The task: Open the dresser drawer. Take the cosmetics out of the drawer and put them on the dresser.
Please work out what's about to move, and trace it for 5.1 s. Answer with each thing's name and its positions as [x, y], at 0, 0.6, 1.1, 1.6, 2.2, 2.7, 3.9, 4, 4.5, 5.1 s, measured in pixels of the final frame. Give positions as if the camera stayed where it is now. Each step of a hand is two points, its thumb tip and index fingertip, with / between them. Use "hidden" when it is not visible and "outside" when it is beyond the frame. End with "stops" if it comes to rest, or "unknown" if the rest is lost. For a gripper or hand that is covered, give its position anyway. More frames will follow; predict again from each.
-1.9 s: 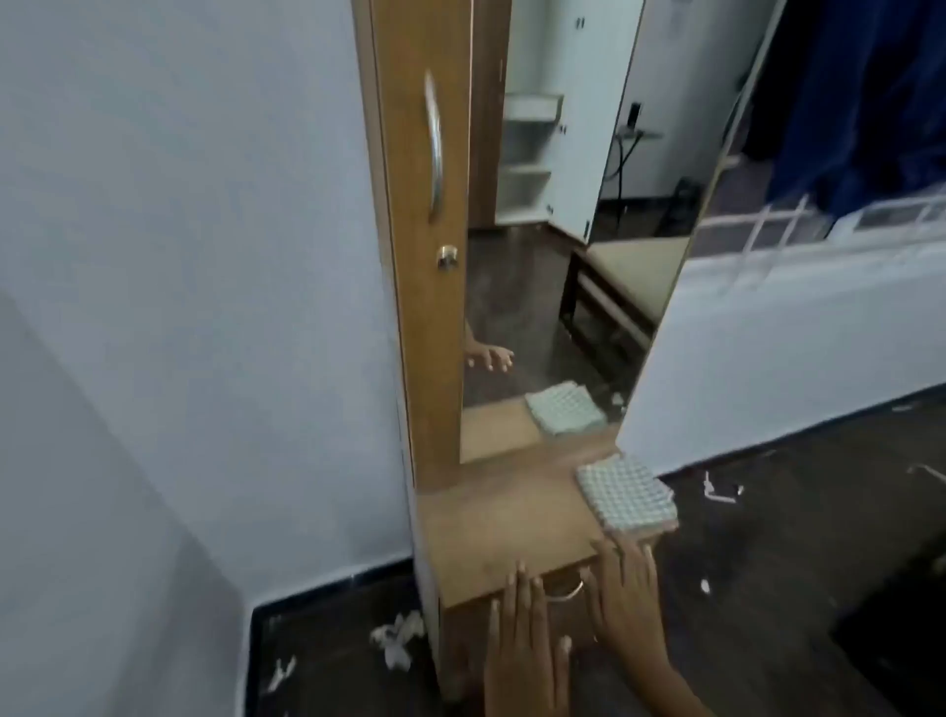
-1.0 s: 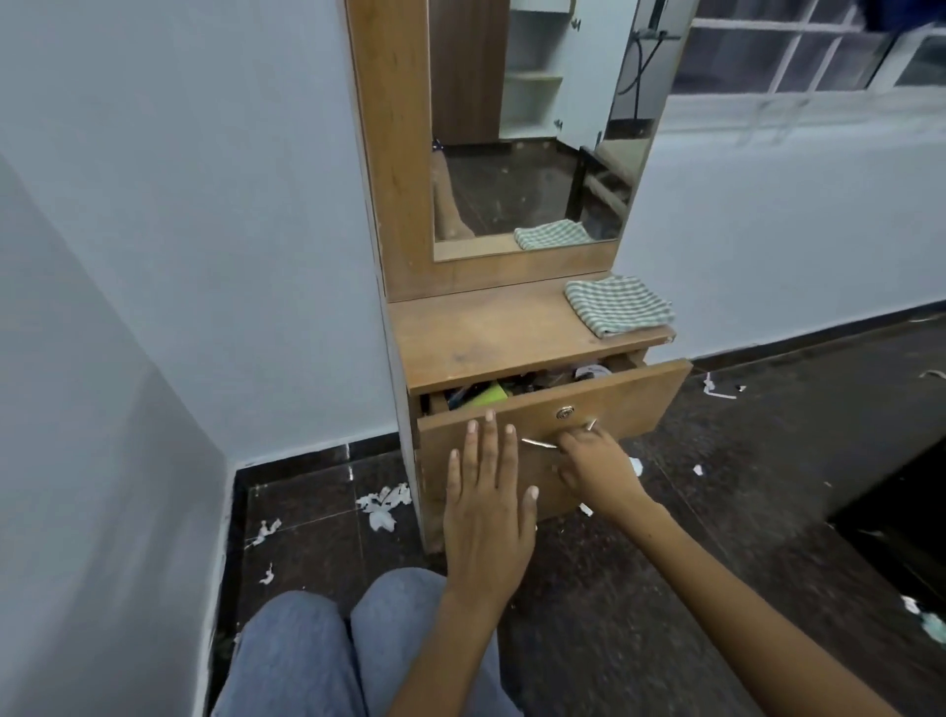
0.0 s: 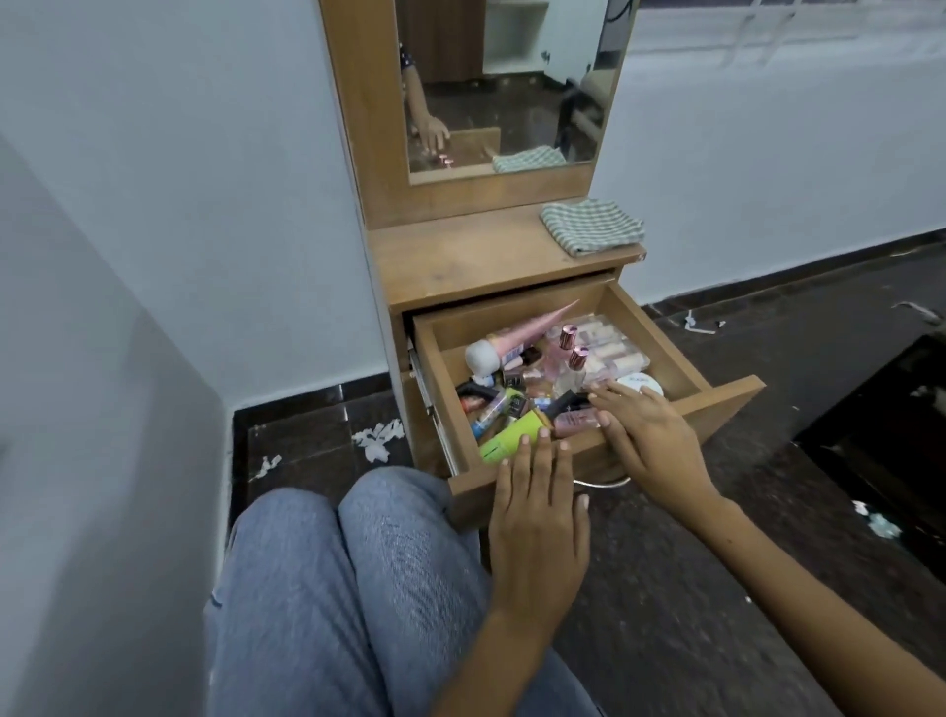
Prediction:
pink Vaseline tube: [514, 339] [514, 339] [519, 315] [524, 253] [404, 168] [403, 178] stops
black-capped nail polish with white label: hidden hidden hidden hidden [473, 367] [473, 367] [484, 317] [468, 281] [414, 228] [417, 204]
left hand: [580, 497]/[561, 447] [527, 368]/[522, 357] [496, 379]/[492, 368] [510, 335]/[486, 307] [429, 236]/[386, 203] [431, 241]/[386, 210] [481, 325]/[476, 313] [476, 292]/[462, 278] [424, 243]/[415, 230] [465, 352]/[473, 331]
right hand: [604, 411]/[591, 397] [571, 361]/[565, 364] [533, 337]/[531, 343] [493, 313]/[508, 304] [486, 278]/[484, 265] [485, 287]/[484, 281] [502, 346]/[493, 334] [501, 339]/[493, 330] [497, 335]/[491, 330] [494, 379]/[493, 357]

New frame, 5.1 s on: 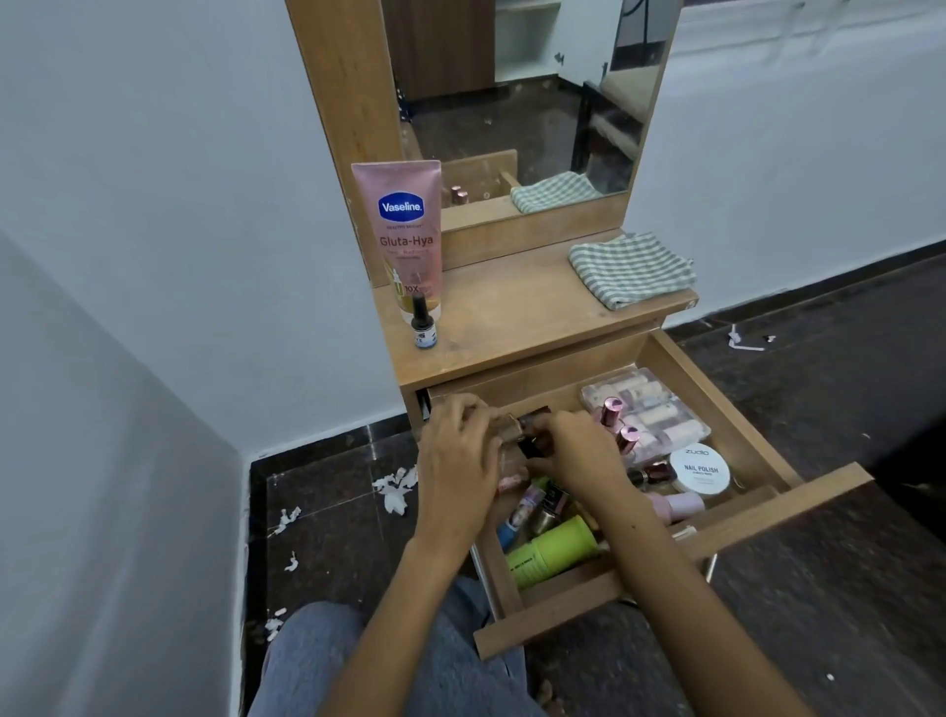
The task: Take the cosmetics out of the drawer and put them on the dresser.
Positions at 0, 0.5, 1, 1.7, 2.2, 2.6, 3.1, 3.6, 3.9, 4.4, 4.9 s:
green nail polish: [535, 466] [500, 398] [430, 329] stops
red lip balm tube: [511, 480] [511, 480] [511, 480] [503, 439] [497, 405] [407, 340] stops
blue and purple lip balm tube: [519, 516] [519, 516] [519, 516] [519, 516] [519, 516] [519, 516] [519, 516] [529, 501] [536, 471] [483, 383] [463, 322]
left hand: [488, 439]/[496, 414] [507, 412]/[505, 385] [447, 349]/[427, 331] [531, 447]/[526, 449] [501, 411]/[504, 398] [415, 343]/[403, 324] [424, 358]/[382, 329] [521, 477]/[519, 466] [547, 452]/[538, 449] [484, 387]/[471, 361] [496, 440]/[506, 431]
right hand: [524, 460]/[521, 432] [516, 399]/[528, 362] [520, 390]/[519, 390] [530, 406]/[529, 398] [557, 375]/[552, 365] [538, 391]/[530, 383] [536, 394]/[529, 386] [535, 408]/[529, 400] [546, 389]/[540, 380] [478, 405]/[484, 369] [457, 349]/[473, 317]

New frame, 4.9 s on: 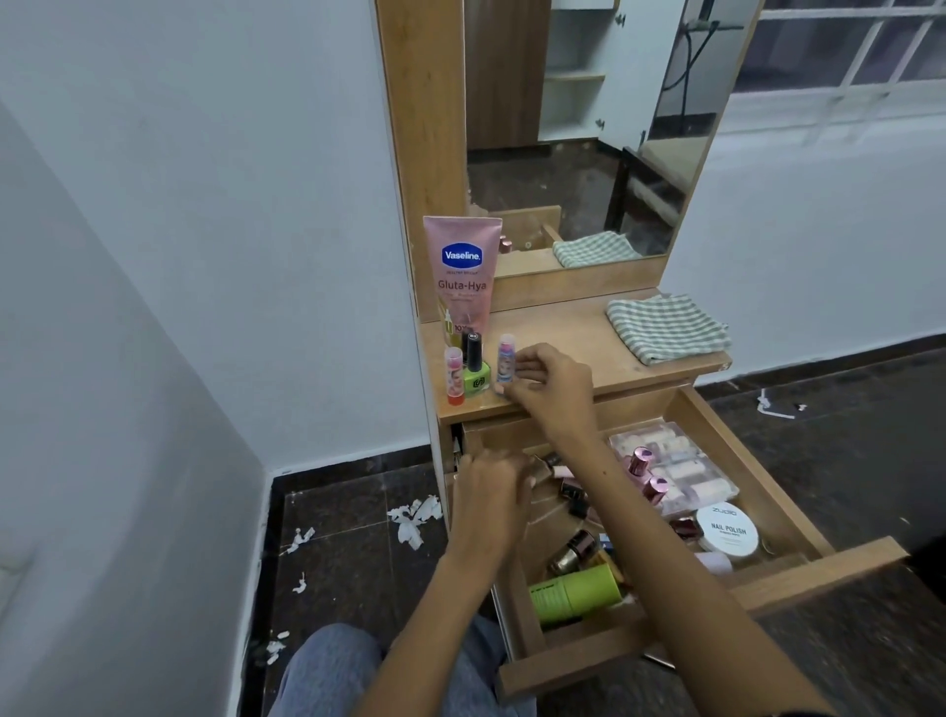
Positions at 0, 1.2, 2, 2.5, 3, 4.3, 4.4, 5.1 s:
gold nail polish with tall black cap: [538, 469] [549, 403] [514, 330] stops
beige nail polish with wide black cap: hidden hidden [586, 512] [586, 512] [586, 512] [586, 512] [586, 512] [568, 389]
left hand: [526, 479]/[537, 472] [550, 439]/[537, 407] [539, 456]/[522, 408] [532, 454]/[519, 408] stops
right hand: [496, 388]/[513, 360] [546, 418]/[556, 402] [567, 452]/[562, 434] [567, 479]/[557, 467] [569, 478]/[560, 469] [576, 443]/[565, 424] [590, 486]/[566, 467] [556, 397]/[565, 371]

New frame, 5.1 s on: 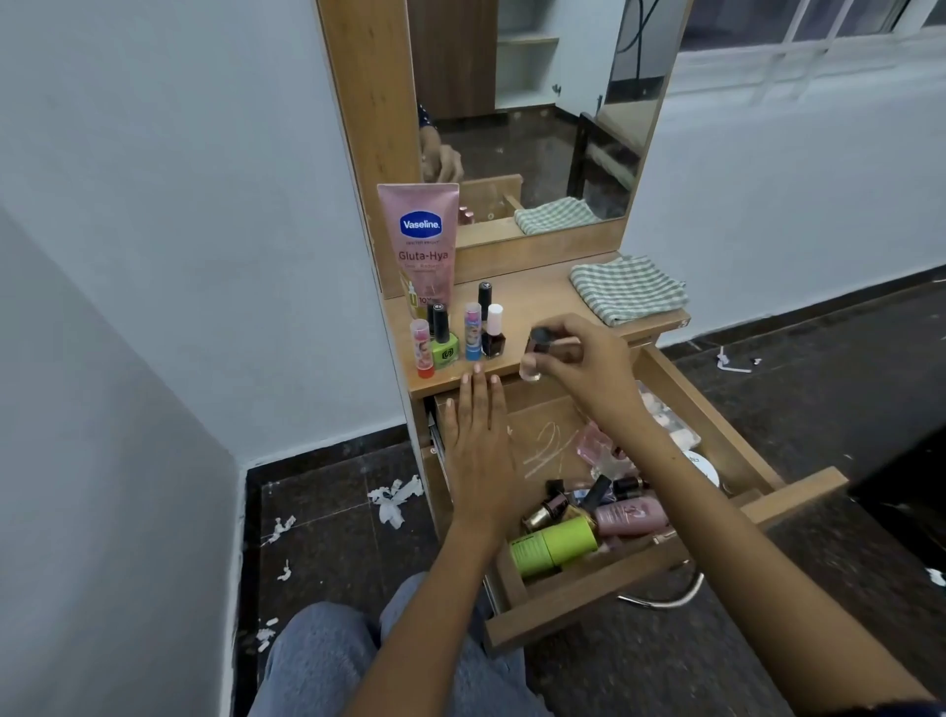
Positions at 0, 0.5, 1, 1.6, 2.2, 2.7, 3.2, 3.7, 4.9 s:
beige nail polish with wide black cap: [535, 352] [510, 330] stops
dark glitter nail polish with wide cap: [545, 513] [545, 513] [542, 514] [558, 468] [496, 343] [483, 338] stops
small brown nail polish with black cap: [560, 489] [560, 489] [560, 489] [560, 489] [560, 489] [560, 489] [561, 486] hidden [453, 356]
left hand: [502, 424]/[488, 378] [508, 423]/[489, 378] [499, 428]/[492, 384] [495, 428]/[491, 382] [503, 425]/[478, 373] [509, 430]/[480, 373] [557, 472]/[555, 462] [552, 451]/[552, 452] [439, 431]/[442, 416]
right hand: [525, 361]/[532, 336] [503, 345]/[515, 315] [565, 489]/[532, 480] [561, 477]/[543, 464] [488, 346]/[503, 322] [486, 351]/[501, 317] [574, 423]/[579, 400] [587, 410]/[587, 387] [446, 370]/[456, 355]

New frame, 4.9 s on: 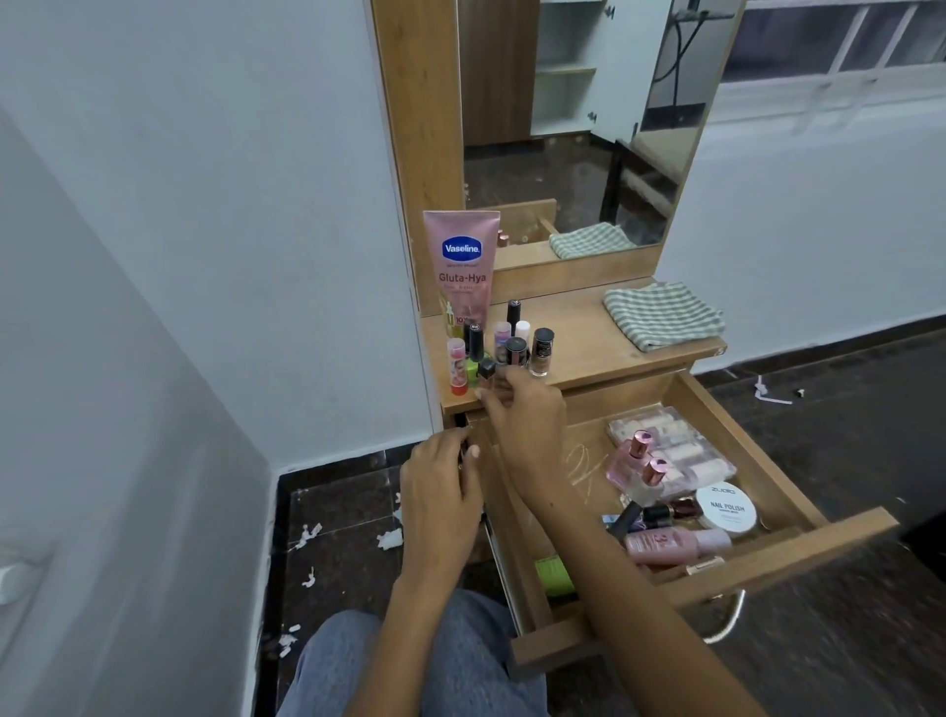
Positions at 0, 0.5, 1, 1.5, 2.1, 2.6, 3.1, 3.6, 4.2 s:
lime green bottle: [559, 575] [559, 575] [587, 567] [501, 421] [429, 336] [442, 335] stops
pink perfume bottle: [628, 461] [628, 461] [628, 461] [628, 461] [628, 461] [628, 461] [628, 461] [638, 460] [594, 370]
left hand: [471, 448]/[474, 433] [481, 473]/[481, 453] [587, 569]/[576, 541] [523, 434]/[492, 394] [440, 343]/[420, 317] [439, 349]/[424, 318] [555, 457]/[562, 449] [585, 469]/[585, 454] [571, 457]/[557, 406]
right hand: [480, 389]/[490, 374] [492, 397]/[507, 386] [566, 477]/[567, 472] [582, 444]/[576, 436] [548, 463]/[541, 454] [547, 464]/[541, 456] [615, 461]/[614, 449] [621, 455]/[643, 453] [588, 363]/[597, 351]

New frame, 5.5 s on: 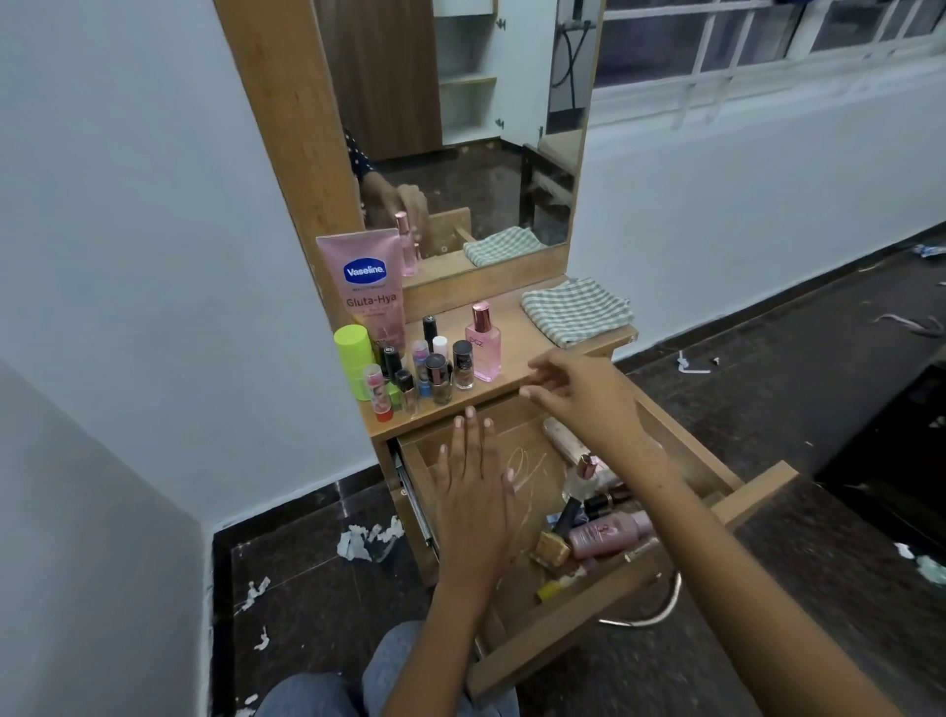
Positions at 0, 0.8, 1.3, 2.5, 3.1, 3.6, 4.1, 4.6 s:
clear perfume bottle with pink cap: [581, 479] [556, 452] [511, 351] [498, 332] stops
mustard yellow nail polish: [554, 543] [554, 543] [554, 543] [554, 545] [524, 399] [491, 357] stops
left hand: [501, 469]/[483, 418] [501, 470]/[484, 419] [500, 468]/[482, 420] [519, 482]/[519, 485] [517, 472]/[500, 423] [508, 466]/[486, 422] [510, 468]/[490, 424] [557, 512]/[564, 490]
right hand: [519, 392]/[527, 365] [545, 455]/[557, 441] [491, 345]/[514, 322] [566, 527]/[551, 500] [523, 402]/[529, 387] [480, 361]/[494, 338] [478, 378]/[494, 360] [560, 461]/[557, 452]

